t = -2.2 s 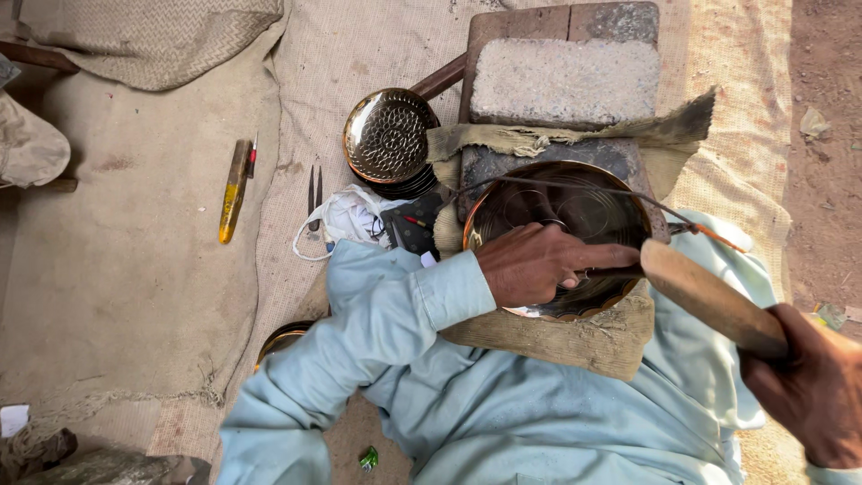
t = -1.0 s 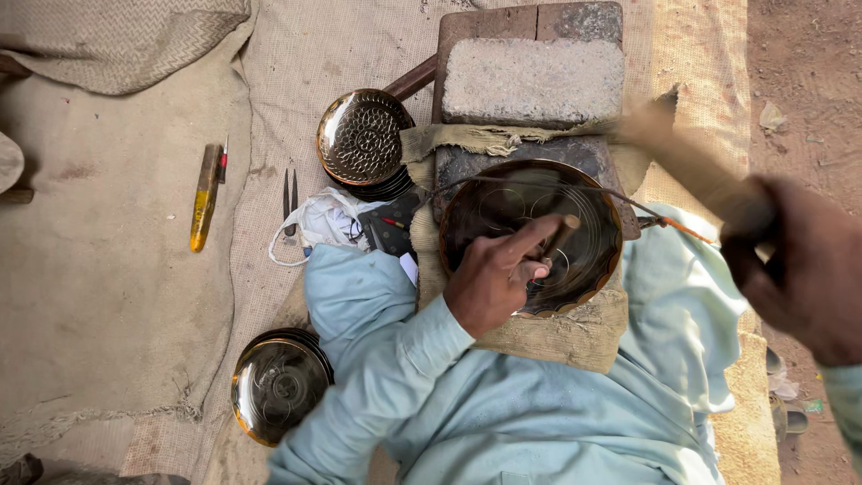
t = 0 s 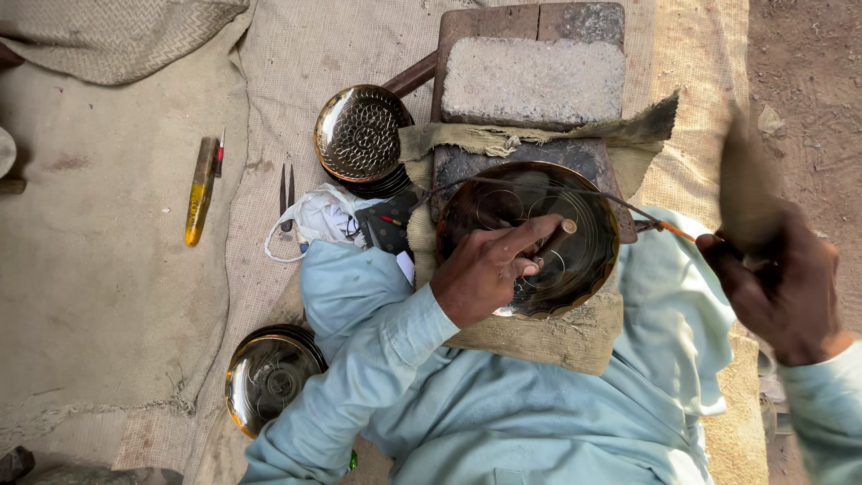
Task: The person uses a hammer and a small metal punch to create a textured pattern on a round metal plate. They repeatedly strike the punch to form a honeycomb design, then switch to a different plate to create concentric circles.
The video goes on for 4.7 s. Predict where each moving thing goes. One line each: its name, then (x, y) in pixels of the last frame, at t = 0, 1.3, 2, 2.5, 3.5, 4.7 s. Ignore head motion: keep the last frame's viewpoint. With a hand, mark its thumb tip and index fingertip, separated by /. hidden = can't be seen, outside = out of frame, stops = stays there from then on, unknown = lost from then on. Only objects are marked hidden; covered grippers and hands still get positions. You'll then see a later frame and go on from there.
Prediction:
wooden mallet stick: (749, 195) (640, 154) (564, 113) (675, 226) (664, 235) (617, 184)
small metal punch: (555, 242) (521, 233) (495, 239) (544, 252) (509, 236) (504, 251)
left hand: (531, 266)/(556, 214) (523, 264)/(518, 212) (523, 260)/(485, 224) (542, 266)/(561, 213) (533, 265)/(515, 226) (532, 265)/(495, 237)
right hand: (718, 245)/(742, 227) (699, 198)/(696, 158) (672, 168)/(656, 121) (732, 242)/(743, 202) (714, 262)/(705, 217) (685, 198)/(654, 138)

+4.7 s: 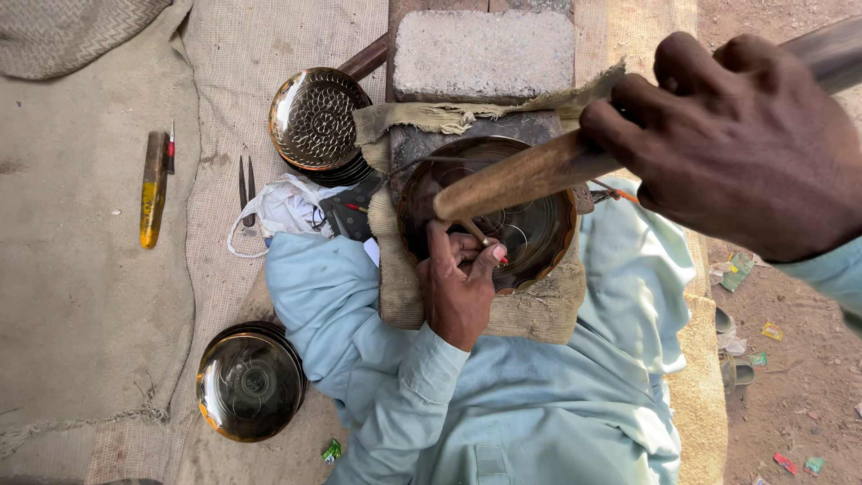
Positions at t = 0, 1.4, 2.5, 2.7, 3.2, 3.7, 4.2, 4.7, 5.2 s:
wooden mallet stick: (579, 156) (649, 167) (653, 214) (701, 289) (653, 315) (723, 268) (611, 169) (513, 151) (661, 114)
small metal punch: (474, 232) (533, 199) (577, 243) (585, 250) (576, 279) (576, 251) (506, 207) (470, 210) (501, 189)
left hand: (502, 244)/(465, 218) (526, 220)/(546, 168) (528, 229)/(559, 194) (538, 242)/(607, 240) (536, 249)/(597, 278) (521, 236)/(603, 240) (503, 223)/(508, 177) (490, 223)/(468, 203) (511, 214)/(497, 171)
right hand: (644, 167)/(612, 108) (705, 207)/(722, 163) (714, 235)/(732, 204) (678, 288)/(709, 276) (653, 299)/(677, 299) (662, 279)/(696, 254) (674, 187)/(667, 127) (634, 156)/(583, 104) (672, 176)/(665, 137)

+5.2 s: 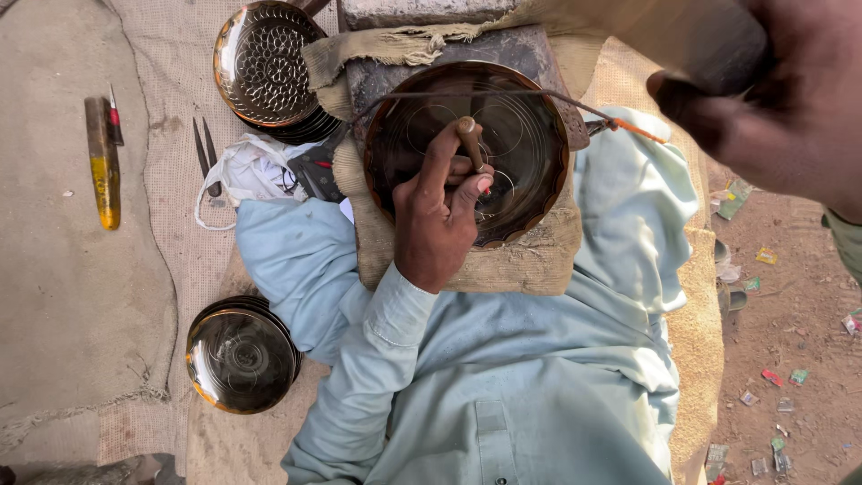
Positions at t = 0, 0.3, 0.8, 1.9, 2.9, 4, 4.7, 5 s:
wooden mallet stick: (667, 30) (583, 110) (658, 149) (640, 270) (688, 226) (529, 84) (471, 78) (521, 51)
small metal punch: (473, 145) (485, 163) (509, 173) (559, 253) (585, 206) (465, 156) (446, 153) (467, 142)
left hand: (487, 175)/(466, 124) (489, 184)/(475, 126) (502, 193)/(526, 131) (505, 221)/(584, 249) (516, 185)/(598, 191) (479, 171)/(457, 131) (482, 172)/(444, 145) (491, 171)/(459, 120)
right hand: (678, 112)/(672, 62) (699, 124)/(690, 74) (702, 183)/(718, 135) (646, 238)/(670, 243) (673, 220)/(710, 203) (621, 91)/(606, 48) (630, 63)/(615, 41) (669, 70)/(644, 35)

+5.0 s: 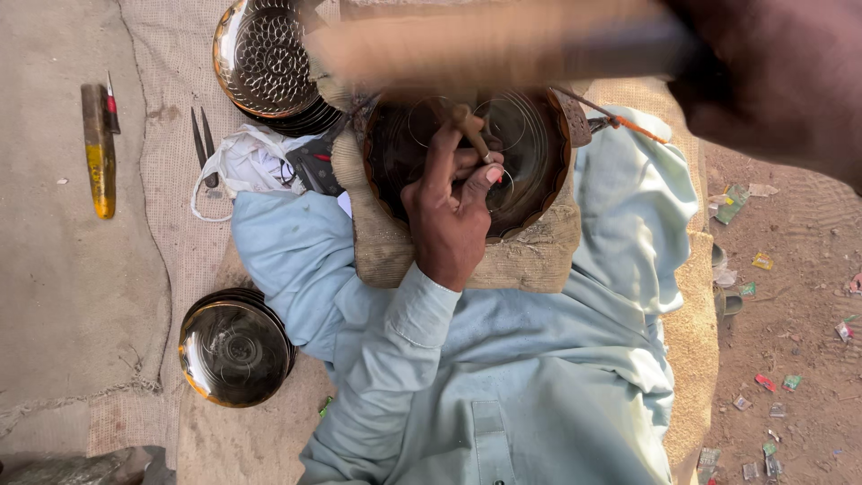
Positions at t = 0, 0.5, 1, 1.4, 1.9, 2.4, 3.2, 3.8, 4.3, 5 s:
wooden mallet stick: (532, 43) (670, 151) (741, 208) (709, 265) (667, 211) (522, 202) (627, 163) (555, 106) (496, 132) (540, 119)
small metal punch: (474, 135) (546, 164) (576, 190) (573, 230) (503, 157) (427, 130) (514, 173) (460, 167) (444, 191) (473, 172)
left hand: (498, 165)/(467, 112) (516, 179)/(556, 128) (517, 191)/(597, 167) (516, 209)/(583, 220) (505, 190)/(526, 142) (438, 171)/(425, 118) (487, 205)/(519, 142) (468, 185)/(449, 135) (468, 190)/(440, 171) (479, 185)/(459, 132)
right hand: (682, 67)/(658, 30) (685, 173)/(706, 170) (677, 207)/(698, 203) (660, 227)/(682, 234) (631, 219)/(660, 210) (564, 230)/(568, 203) (644, 208)/(671, 172) (663, 98)/(658, 53) (631, 116)/(581, 61) (655, 124)/(644, 82)

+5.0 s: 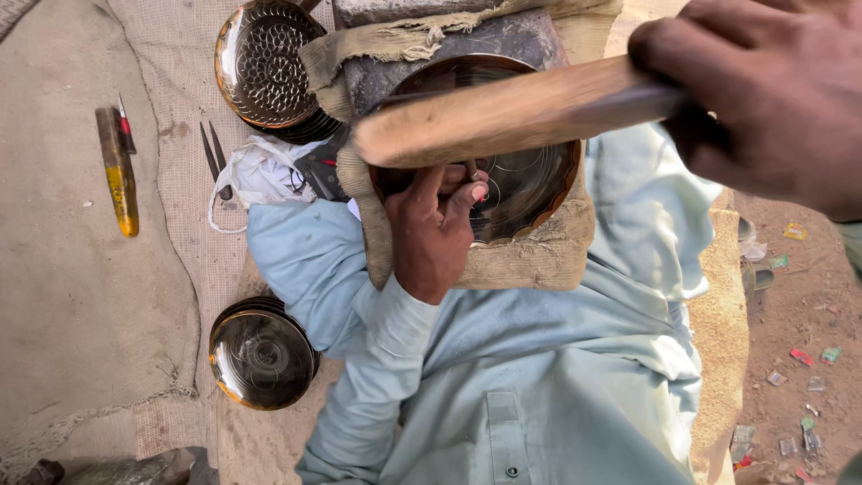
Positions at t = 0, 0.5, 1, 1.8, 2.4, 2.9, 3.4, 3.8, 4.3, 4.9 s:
wooden mallet stick: (539, 110) (623, 167) (696, 286) (749, 203) (658, 90) (617, 40) (487, 111) (607, 107) (628, 212) (622, 185)
small metal punch: (473, 170) (517, 194) (560, 218) (560, 174) (524, 136) (478, 129) (446, 161) (538, 154) (547, 173) (541, 168)
left hand: (480, 183)/(455, 130) (496, 193)/(536, 139) (504, 209)/(592, 202) (505, 183)/(590, 145) (490, 165)/(532, 102) (479, 163)/(470, 100) (463, 171)/(426, 137) (494, 175)/(544, 120) (488, 174)/(580, 149) (489, 176)/(563, 136)
right hand: (664, 107)/(649, 62) (674, 227)/(701, 185) (624, 300)/(673, 279) (659, 243)/(710, 224) (665, 163)/(704, 110) (646, 119)/(638, 42) (607, 116)/(571, 56) (609, 185)/(655, 132) (614, 264)/(665, 242) (624, 250)/(670, 222)

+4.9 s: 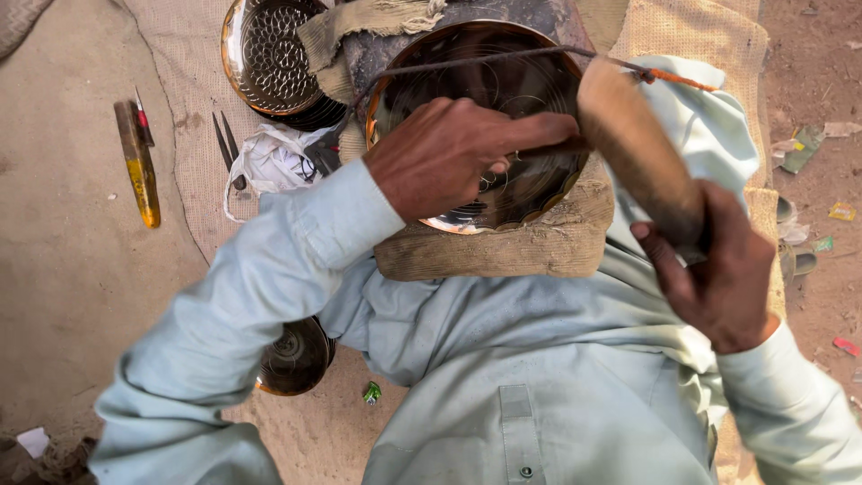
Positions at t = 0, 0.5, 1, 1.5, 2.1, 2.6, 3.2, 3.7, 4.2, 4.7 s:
wooden mallet stick: (646, 162) (600, 39) (416, 83) (680, 39) (722, 207) (668, 131) (487, 42) (618, 118) (636, 186) (655, 71)
small metal punch: (552, 148) (475, 114) (416, 149) (480, 114) (560, 160) (428, 122) (440, 114) (500, 131) (532, 162) (481, 120)
left hand: (496, 159)/(575, 113) (473, 146)/(471, 85) (454, 159)/(404, 130) (479, 149)/(479, 90) (498, 165)/(578, 131) (467, 148)/(425, 92) (467, 142)/(428, 89) (484, 150)/(512, 88) (490, 164)/(541, 125) (467, 148)/(478, 90)
right hand: (648, 233)/(701, 201) (665, 114)/(667, 26) (596, 90)/(539, 19) (653, 108)/(667, 28) (634, 259)/(688, 240) (657, 214)/(717, 180) (655, 88)/(622, 33) (667, 175)/(708, 119) (640, 226)/(686, 194) (677, 120)/(694, 51)

